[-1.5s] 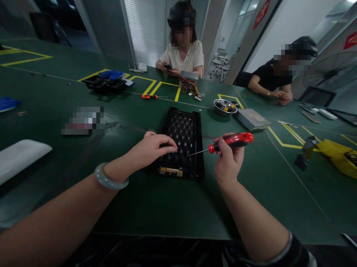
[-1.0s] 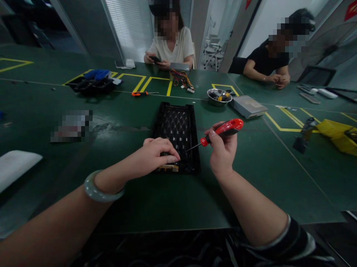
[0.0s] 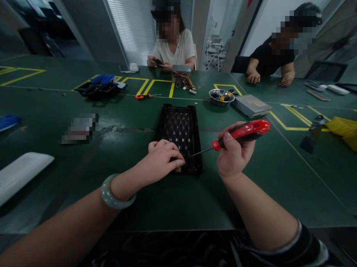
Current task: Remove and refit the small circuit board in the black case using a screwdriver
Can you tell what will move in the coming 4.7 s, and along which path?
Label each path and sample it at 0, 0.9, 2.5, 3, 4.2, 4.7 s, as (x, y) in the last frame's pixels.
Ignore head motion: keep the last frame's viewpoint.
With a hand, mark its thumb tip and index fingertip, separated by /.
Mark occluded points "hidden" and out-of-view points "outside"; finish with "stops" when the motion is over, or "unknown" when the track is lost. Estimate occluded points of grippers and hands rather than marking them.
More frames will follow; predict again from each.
red and black screwdriver: (230, 139) (219, 144) (209, 139) (211, 136) (206, 131) (186, 141)
left hand: (184, 161)/(183, 164) (183, 168)/(183, 166) (182, 168)/(182, 164) (183, 169)/(182, 163) (183, 157)/(182, 147) (192, 169)/(196, 153)
right hand: (224, 134)/(232, 131) (213, 141)/(219, 137) (203, 144)/(219, 115) (205, 138)/(220, 112) (200, 135)/(203, 124) (192, 149)/(181, 137)

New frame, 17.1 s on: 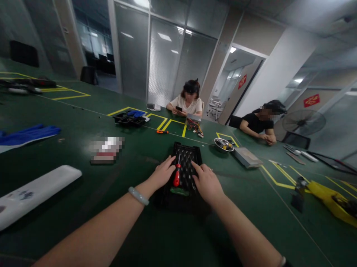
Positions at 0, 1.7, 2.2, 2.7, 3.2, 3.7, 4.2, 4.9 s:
red and black screwdriver: (177, 173) (222, 176) (219, 175) (217, 174) (217, 174) (218, 174) (216, 175) (213, 175)
small circuit board: (180, 191) (180, 191) (194, 192) (199, 177) (188, 160) (200, 172) (205, 199) (209, 190)
left hand: (174, 165)/(175, 157) (184, 184)/(180, 187) (182, 195)/(179, 191) (186, 176)/(187, 170) (174, 163)/(179, 153) (184, 167)/(185, 168) (188, 199)/(190, 201) (190, 188)/(196, 178)
right hand: (195, 175)/(192, 163) (222, 177)/(223, 173) unknown

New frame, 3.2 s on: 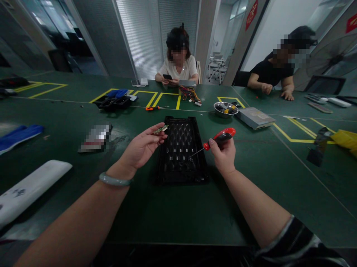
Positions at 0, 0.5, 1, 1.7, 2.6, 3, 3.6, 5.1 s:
small circuit board: (161, 131) (171, 143) (176, 176) (177, 165) (180, 170) (180, 170) (178, 179) (177, 179)
left hand: (158, 138)/(164, 125) (170, 140)/(174, 141) (180, 173)/(184, 174) (179, 162)/(187, 150) (180, 169)/(179, 166) (179, 167)/(180, 168) (173, 178)/(173, 180) (176, 177)/(176, 179)

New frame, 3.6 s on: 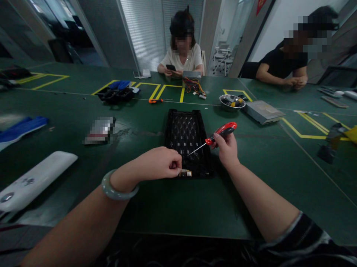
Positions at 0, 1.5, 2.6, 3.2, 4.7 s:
left hand: (177, 171)/(177, 173) (181, 171)/(181, 173) (181, 172)/(182, 173) (181, 172)/(184, 173) (177, 162)/(181, 159)

